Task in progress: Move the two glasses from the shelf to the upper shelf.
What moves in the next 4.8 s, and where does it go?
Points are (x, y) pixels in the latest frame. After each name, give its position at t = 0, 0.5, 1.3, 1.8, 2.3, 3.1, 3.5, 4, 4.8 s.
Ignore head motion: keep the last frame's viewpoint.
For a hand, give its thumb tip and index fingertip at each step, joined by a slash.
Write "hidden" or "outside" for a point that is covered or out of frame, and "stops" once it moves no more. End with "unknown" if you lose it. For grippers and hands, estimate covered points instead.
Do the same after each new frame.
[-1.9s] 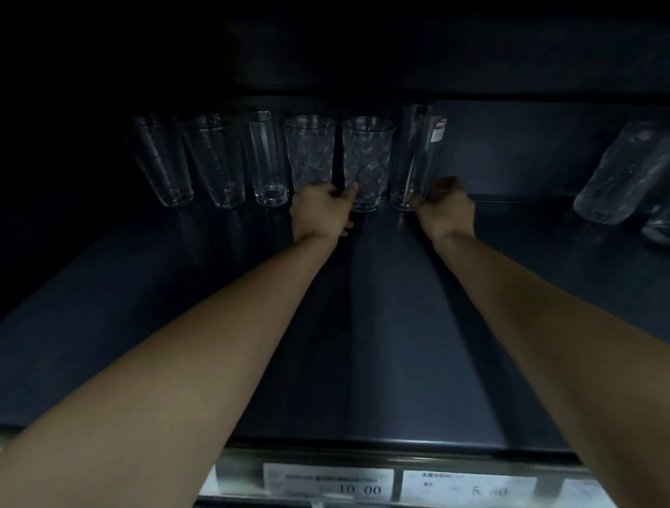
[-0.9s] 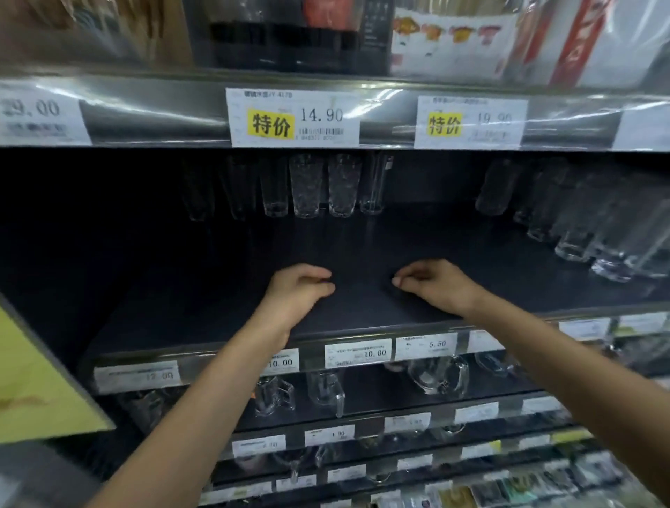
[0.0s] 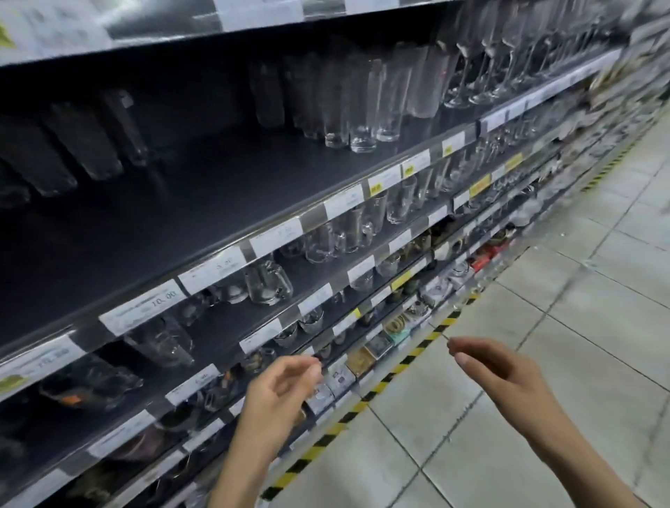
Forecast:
smooth clear glass with white sticker: (393, 102) (393, 102) (393, 102) (393, 102) (388, 97) (400, 103) (411, 98) (460, 111) (431, 250)
bark-textured glass with red sticker: (426, 84) (426, 84) (426, 84) (426, 84) (427, 82) (437, 91) (446, 88) (463, 96) (402, 196)
left hand: (318, 371)/(322, 366) (464, 335)/(467, 331) (482, 158)/(485, 154) (432, 102)/(418, 103) (409, 107)/(382, 111) (420, 108)/(391, 105) (427, 100)/(405, 96) (469, 105)/(436, 92) (437, 229)/(377, 245)
right hand: (455, 360)/(446, 350) (606, 356)/(598, 347) (546, 173)/(539, 172) (497, 87)/(493, 84) (438, 95)/(433, 91) (442, 95)/(439, 85) (449, 93)/(445, 85) (479, 86)/(447, 96) (428, 187)/(375, 207)

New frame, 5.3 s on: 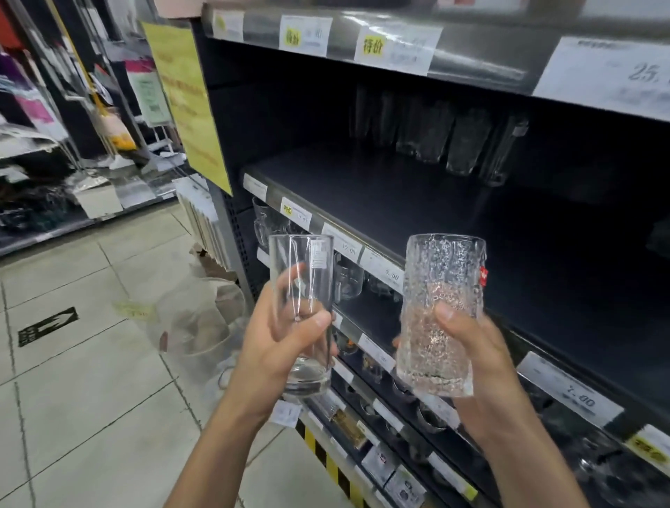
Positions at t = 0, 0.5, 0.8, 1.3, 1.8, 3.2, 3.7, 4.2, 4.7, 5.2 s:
smooth clear glass with white sticker: (303, 312) (344, 195) (377, 184) (427, 184) (460, 181) (488, 162) (491, 161) stops
bark-textured glass with red sticker: (442, 313) (423, 213) (444, 196) (487, 213) (515, 209) (535, 163) (542, 163) stops
left hand: (331, 314)/(306, 259) (364, 196)/(350, 174) (386, 179)/(392, 171) (428, 208)/(444, 184) (460, 196)/(471, 173) (490, 174)/(478, 167) (489, 174)/(480, 167) (488, 171)/(483, 165) (487, 171)/(484, 163) (487, 170)/(485, 159)
right hand: (431, 317)/(418, 286) (410, 215)/(424, 206) (426, 196)/(457, 188) (457, 222)/(502, 211) (476, 219)/(522, 211) (497, 184)/(538, 182) (510, 190)/(535, 193) (511, 189)/(543, 195) (511, 190)/(537, 200) (513, 189)/(538, 199)

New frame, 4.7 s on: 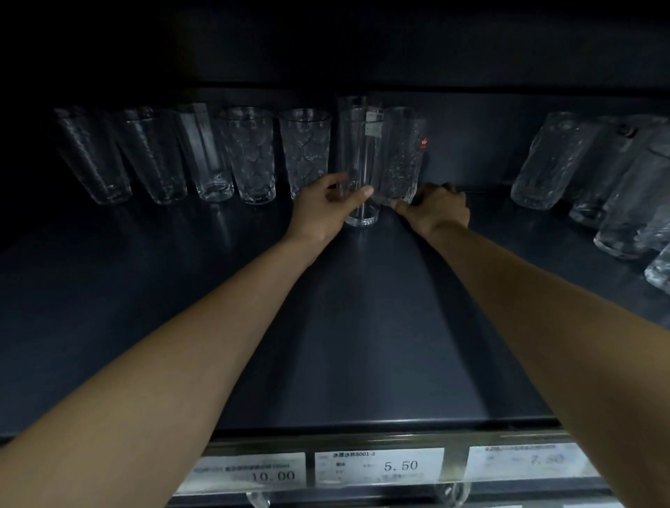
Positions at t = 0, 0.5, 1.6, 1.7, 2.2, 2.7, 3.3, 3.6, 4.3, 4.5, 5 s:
left hand: (371, 188)/(350, 178) (371, 186)/(347, 171) (318, 267)/(326, 265) (311, 284)/(320, 283) (521, 467)/(557, 477) unknown
right hand: (390, 198)/(412, 198) (392, 197)/(413, 197) (429, 258)/(426, 253) (455, 280)/(456, 271) unknown

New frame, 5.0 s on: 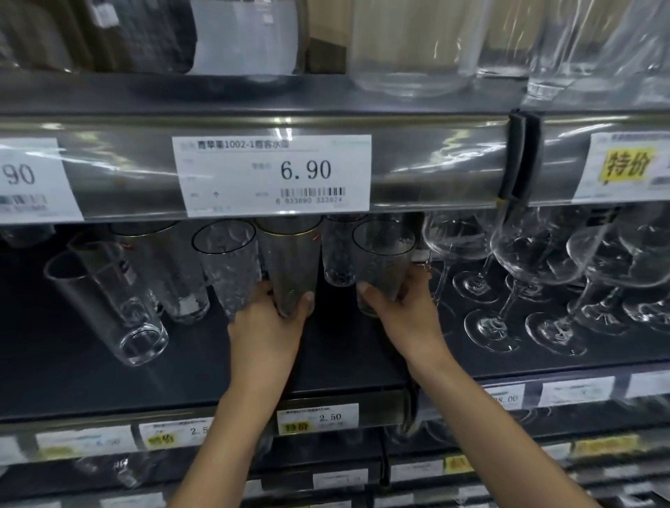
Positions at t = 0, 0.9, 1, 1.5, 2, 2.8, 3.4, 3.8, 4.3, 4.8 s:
tall gold-rimmed hammered glass: (290, 264) (284, 281) (275, 289) outside hidden hidden outside outside outside outside
short hammered glass tumbler: (381, 265) (382, 303) (383, 314) (304, 410) outside outside outside outside outside outside
left hand: (307, 289)/(281, 291) (326, 315)/(284, 280) (325, 330)/(279, 287) outside/(131, 437) unknown
right hand: (362, 283)/(390, 264) (358, 316)/(379, 281) (359, 323)/(375, 283) (288, 416)/(262, 375) outside unknown

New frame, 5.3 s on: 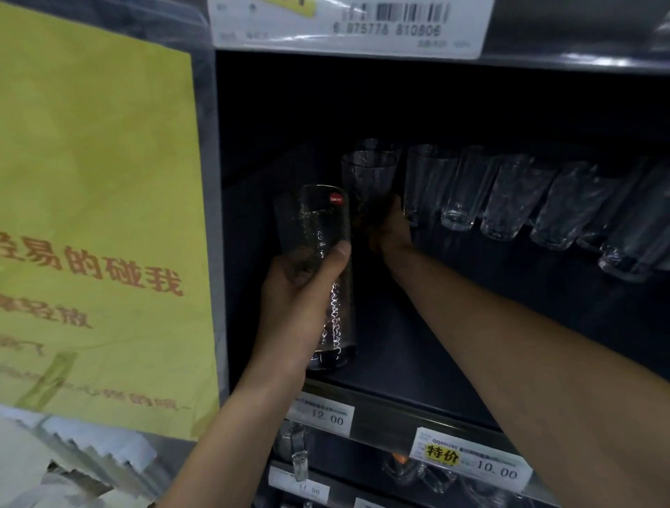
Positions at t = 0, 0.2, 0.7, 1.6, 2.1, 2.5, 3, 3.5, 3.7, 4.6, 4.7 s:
tall gold-rimmed hammered glass: (318, 274) (321, 274) (320, 277) (650, 313) outside outside outside outside outside outside outside
left hand: (348, 245)/(331, 249) (354, 245)/(331, 246) (358, 247)/(337, 247) outside/(602, 266) outside outside outside outside outside outside outside
right hand: (350, 221)/(378, 201) (349, 220)/(377, 200) (349, 225)/(388, 203) outside outside outside outside outside outside outside outside

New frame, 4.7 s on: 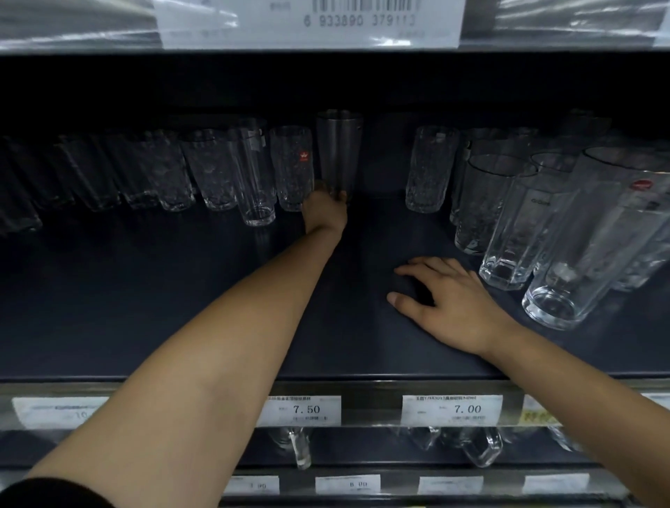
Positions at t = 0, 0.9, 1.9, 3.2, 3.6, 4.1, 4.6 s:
faceted clear glass: (517, 231) (517, 231) (496, 250) outside outside (41, 250) (67, 224)
smooth clear glass with white sticker: (579, 257) (579, 257) (543, 266) (196, 313) (205, 288) (252, 255) (271, 230)
left hand: (339, 193)/(329, 189) (439, 305)/(455, 287) (539, 270)/(511, 235) outside outside (26, 268)/(20, 234) (55, 237)/(49, 207)
right hand: (389, 293)/(391, 263) (570, 313)/(560, 316) (584, 284)/(615, 254) (1, 323)/(70, 342) outside/(79, 292) (127, 263)/(187, 232) (172, 258)/(217, 223)

